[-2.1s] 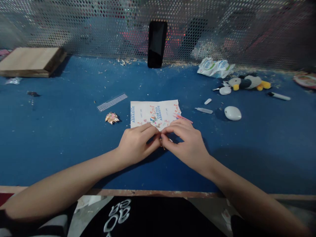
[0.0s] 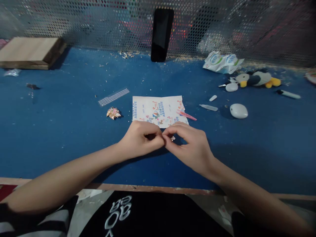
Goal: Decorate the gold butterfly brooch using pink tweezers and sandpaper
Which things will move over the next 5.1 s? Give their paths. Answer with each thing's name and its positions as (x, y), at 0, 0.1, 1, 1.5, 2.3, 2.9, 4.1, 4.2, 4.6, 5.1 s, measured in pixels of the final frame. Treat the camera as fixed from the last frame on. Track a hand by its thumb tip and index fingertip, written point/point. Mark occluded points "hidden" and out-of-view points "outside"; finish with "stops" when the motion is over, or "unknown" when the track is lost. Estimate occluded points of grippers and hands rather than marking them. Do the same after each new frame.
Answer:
gold butterfly brooch: (172, 138) (172, 138) (172, 138) (172, 138) (172, 138) (172, 138) (167, 140) stops
left hand: (159, 136)/(156, 146) (159, 135)/(155, 144) (165, 130)/(168, 127) (166, 133)/(166, 130) (166, 136)/(166, 134) (163, 133)/(162, 135) (160, 140)/(159, 136) (159, 139)/(159, 136) (158, 137)/(158, 135) (158, 135)/(155, 134)
right hand: (167, 135)/(166, 141) (168, 134)/(167, 139) (167, 130)/(166, 132) (167, 132)/(166, 133) (168, 133)/(168, 135) (169, 132)/(169, 137) (169, 135)/(172, 140) stops

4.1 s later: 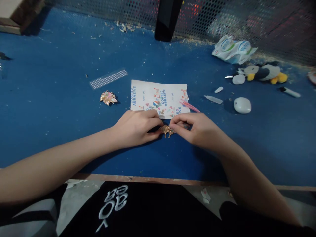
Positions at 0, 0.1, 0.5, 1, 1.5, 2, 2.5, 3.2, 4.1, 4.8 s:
gold butterfly brooch: (168, 131) (168, 131) (167, 131) (166, 130) (166, 130) (166, 130) (168, 123) (168, 125) (169, 125) (169, 129)
left hand: (161, 131)/(160, 127) (160, 130)/(160, 127) (159, 128)/(159, 125) (159, 125)/(156, 124) (161, 133)/(157, 123) (160, 131)/(158, 123) (165, 126)/(168, 120) (166, 128)/(170, 124) (165, 129)/(167, 123) (165, 133)/(168, 126)
right hand: (171, 127)/(174, 131) (170, 127)/(173, 131) (173, 127)/(176, 132) (173, 129)/(174, 133) (171, 126)/(172, 131) (170, 122)/(170, 125) (172, 119)/(172, 125) (172, 123)/(171, 126) (169, 123)/(173, 115) (169, 125)/(170, 117)

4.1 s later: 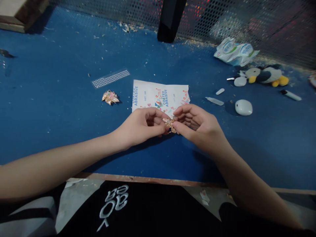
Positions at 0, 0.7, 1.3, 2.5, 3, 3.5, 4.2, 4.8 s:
gold butterfly brooch: (170, 126) (170, 130) (171, 127) (168, 120) (168, 118) (168, 115) (168, 116) (169, 121)
left hand: (167, 130)/(169, 124) (166, 134)/(169, 127) (166, 132)/(167, 124) (172, 131)/(160, 123) (172, 126)/(161, 119) (168, 119)/(159, 115) (168, 121)/(160, 116) (168, 124)/(166, 117)
right hand: (171, 123)/(174, 116) (170, 126)/(172, 118) (179, 123)/(175, 118) (177, 131)/(166, 124) (185, 128)/(172, 122) (178, 120)/(176, 121) (172, 123)/(172, 124) (176, 120)/(176, 123)

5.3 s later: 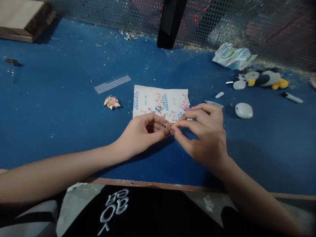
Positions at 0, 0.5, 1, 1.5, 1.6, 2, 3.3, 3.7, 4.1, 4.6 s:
gold butterfly brooch: (169, 128) (171, 129) (171, 130) (171, 128) (171, 128) (171, 131) (175, 130) (175, 131) (174, 134) (174, 135)
left hand: (169, 133)/(168, 127) (168, 131)/(168, 124) (169, 131)/(167, 124) (170, 131)/(166, 125) (170, 131)/(166, 126) (171, 134)/(169, 127) (175, 137)/(168, 131) (176, 143)/(168, 133) (175, 146)/(168, 136) (173, 146)/(166, 138)
right hand: (175, 125)/(176, 128) (186, 129)/(177, 129) (184, 130)/(175, 129) (187, 129)/(176, 129) (187, 128)/(176, 129) (182, 130)/(174, 129) (175, 134)/(174, 136) (173, 134)/(175, 137) (173, 137)/(177, 141) (173, 137)/(173, 140)

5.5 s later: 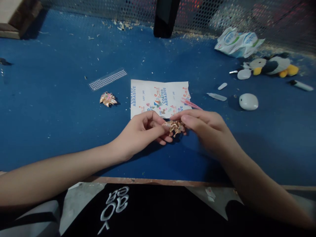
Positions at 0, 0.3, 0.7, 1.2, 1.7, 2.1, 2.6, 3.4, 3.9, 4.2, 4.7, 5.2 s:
gold butterfly brooch: (175, 128) (170, 122) (170, 120) (173, 118) (170, 118) (169, 118) (169, 119) (168, 119) (169, 119) (166, 123) (163, 116) (164, 120)
left hand: (169, 127)/(164, 127) (172, 124)/(165, 125) (174, 123)/(164, 124) (168, 116)/(161, 118) (166, 114)/(162, 117) (173, 123)/(164, 113) (172, 122)/(167, 113) (170, 122)/(171, 111) (169, 122)/(167, 106) (167, 122)/(170, 119) (168, 127)/(173, 126) (168, 131)/(172, 130)
right hand: (179, 117)/(173, 124) (176, 121)/(173, 122) (176, 122)/(175, 123) (198, 106)/(199, 111) (187, 113)/(193, 110) (187, 113)/(192, 110) (186, 113)/(190, 109) (185, 113)/(184, 111) (181, 116)/(182, 112) (180, 117)/(182, 114) (174, 125)/(183, 126) (175, 127)/(180, 126)

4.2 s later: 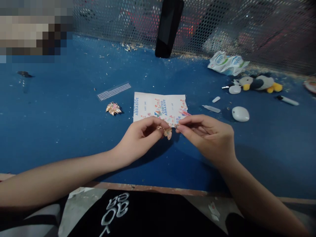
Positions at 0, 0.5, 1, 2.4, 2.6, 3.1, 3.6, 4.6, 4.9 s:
gold butterfly brooch: (165, 132) (162, 125) (164, 129) (167, 136) (167, 134) (166, 134) (166, 135) stops
left hand: (166, 130)/(169, 128) (167, 135)/(172, 134) (167, 138)/(171, 138) (170, 143)/(173, 134) (170, 144)/(170, 129) (167, 145)/(169, 126) (166, 144)/(169, 122) (167, 142)/(171, 123) (166, 142)/(167, 126)
right hand: (178, 127)/(179, 124) (173, 134)/(180, 135) (173, 135)/(177, 134) (177, 140)/(181, 136) (177, 139)/(179, 137) (176, 139)/(174, 139) (178, 135)/(180, 137) (179, 132)/(187, 138) (180, 132)/(190, 137)

